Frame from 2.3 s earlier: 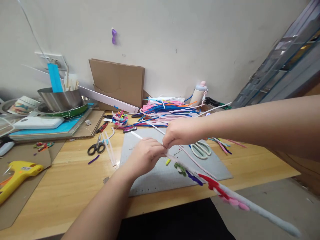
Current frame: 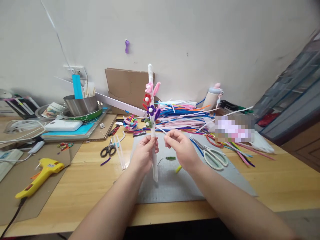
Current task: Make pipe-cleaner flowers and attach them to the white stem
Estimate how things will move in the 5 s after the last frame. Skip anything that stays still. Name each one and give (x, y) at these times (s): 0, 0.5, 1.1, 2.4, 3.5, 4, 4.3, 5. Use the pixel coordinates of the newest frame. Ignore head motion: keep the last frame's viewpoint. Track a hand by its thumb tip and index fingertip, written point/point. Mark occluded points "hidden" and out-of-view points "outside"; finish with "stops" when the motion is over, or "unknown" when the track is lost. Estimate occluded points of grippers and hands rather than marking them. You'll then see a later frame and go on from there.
white stem with pipe-cleaner flowers: (152, 119) (166, 122) (161, 125) (156, 127) (147, 120) (149, 121) (150, 122) (161, 124)
white pipe cleaner: hidden hidden hidden hidden hidden hidden (177, 119) (195, 133)
left hand: (157, 138)/(157, 139) (167, 143)/(167, 145) (168, 142)/(167, 146) (162, 142)/(162, 140) (154, 137)/(153, 140) (156, 139)/(154, 141) (157, 140)/(155, 142) (164, 145)/(162, 144)
right hand: (163, 137)/(165, 141) (166, 139)/(167, 143) (166, 141)/(165, 144) (164, 145)/(162, 146) (166, 125)/(165, 126) (164, 126)/(165, 126) (167, 126)/(167, 127) (182, 132)/(176, 132)

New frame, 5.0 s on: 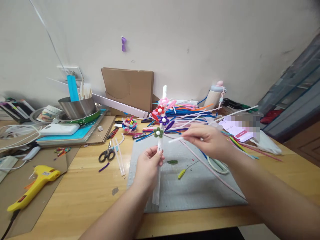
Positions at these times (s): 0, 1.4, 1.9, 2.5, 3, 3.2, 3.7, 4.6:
white stem with pipe-cleaner flowers: (162, 128) (173, 133) (173, 133) (202, 170) (183, 140) (157, 125) (168, 130) (183, 136)
white pipe cleaner: (200, 139) (202, 143) (205, 143) (222, 111) (182, 141) (171, 150) (211, 156) (218, 164)
left hand: (166, 151)/(163, 150) (169, 159)/(170, 153) (170, 154)/(169, 154) (170, 163)/(176, 167) (168, 161)/(165, 162) (159, 152)/(157, 154) (165, 157)/(162, 160) (161, 153)/(160, 154)
right hand: (185, 137)/(178, 138) (171, 153)/(174, 156) (170, 154)/(174, 158) (191, 149)/(193, 155) (182, 139)/(180, 141) (175, 153)/(172, 159) (169, 147)/(163, 148) (177, 168)/(176, 171)

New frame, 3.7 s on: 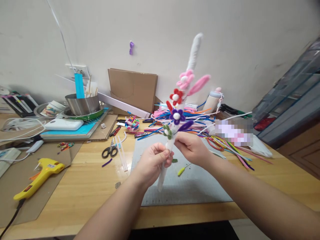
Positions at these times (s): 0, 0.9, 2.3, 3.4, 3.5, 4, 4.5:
white stem with pipe-cleaner flowers: (174, 127) (186, 133) (167, 124) (196, 127) (198, 127) (191, 131) (181, 137)
white pipe cleaner: (210, 151) (216, 158) (188, 153) (213, 178) (214, 178) (213, 177) hidden
dark green pipe-cleaner leaf: hidden hidden hidden (173, 159) (173, 159) (168, 144) (172, 149)
left hand: (170, 150)/(167, 153) (165, 148)/(164, 149) (161, 143)/(161, 142) (172, 162)/(173, 158) (176, 163)/(176, 159) (174, 145)/(172, 148) (180, 151)/(175, 152)
right hand: (173, 142)/(167, 144) (180, 161)/(178, 165) (162, 147)/(162, 154) (192, 142)/(195, 148) (195, 142)/(198, 148) (187, 147)/(190, 155) (178, 155)/(179, 164)

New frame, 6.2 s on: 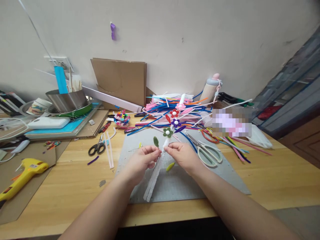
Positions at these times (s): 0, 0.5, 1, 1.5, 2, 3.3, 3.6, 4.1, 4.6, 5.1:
white stem with pipe-cleaner flowers: (171, 129) (171, 130) (173, 129) (171, 130) (169, 131) (170, 131) (168, 132) (164, 130) (169, 132) (161, 135)
white pipe cleaner: hidden hidden (192, 148) (193, 148) (193, 148) (179, 142) (178, 141) (177, 140) (178, 142) (179, 144)
dark green pipe-cleaner leaf: (156, 142) (162, 142) (150, 132) (168, 148) (159, 142) (162, 140) (159, 141) (158, 141) (159, 143) (153, 145)
left hand: (162, 151)/(160, 155) (161, 152)/(160, 154) (152, 145)/(151, 145) (161, 154)/(164, 155) (163, 153)/(160, 157) (165, 153)/(160, 158) (166, 153)/(161, 152) (164, 152)/(159, 151) (166, 155)/(158, 154) (159, 148)/(156, 152)
right hand: (164, 148)/(165, 154) (163, 149)/(164, 155) (164, 146)/(166, 153) (162, 149)/(163, 155) (162, 149)/(165, 156) (162, 150)/(168, 158) (161, 151)/(166, 159) (161, 151)/(164, 157) (161, 152)/(164, 158) (158, 157)/(164, 163)

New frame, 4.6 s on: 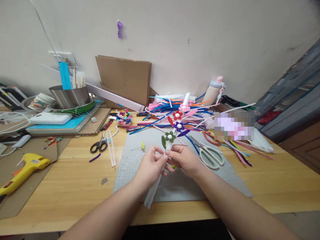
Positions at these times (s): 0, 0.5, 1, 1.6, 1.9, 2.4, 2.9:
white stem with pipe-cleaner flowers: (174, 132) (166, 134) (170, 136) (174, 132) stops
dark green pipe-cleaner leaf: (163, 142) (157, 144) (160, 145) (164, 141) stops
left hand: (170, 155)/(163, 154) (164, 148)/(160, 152) (165, 148)/(162, 151) (172, 153)/(168, 152) (171, 153)/(164, 153) (169, 151)/(167, 152) (171, 153)/(165, 152)
right hand: (166, 151)/(168, 158) (162, 157)/(168, 162) (162, 158)/(168, 163) (167, 151)/(171, 158) stops

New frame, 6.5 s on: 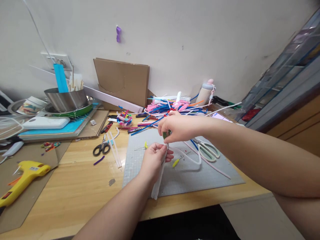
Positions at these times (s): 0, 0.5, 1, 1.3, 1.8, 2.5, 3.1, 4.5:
white stem with pipe-cleaner flowers: (169, 131) (167, 131) (168, 130) (169, 124) (165, 122) (164, 123) (163, 122) (157, 122)
white pipe cleaner: (193, 160) (193, 160) (193, 160) (191, 158) (192, 148) (195, 155) (194, 155) (184, 149)
dark green pipe-cleaner leaf: (165, 135) (163, 135) (161, 136) (159, 136) (157, 135) (155, 136) (155, 134) (149, 135)
left hand: (169, 144)/(164, 148) (169, 144)/(164, 147) (170, 144)/(166, 148) (168, 143)/(163, 146) (164, 142)/(160, 145) (164, 143)/(162, 144) (163, 143)/(160, 144) (160, 140)/(156, 143)

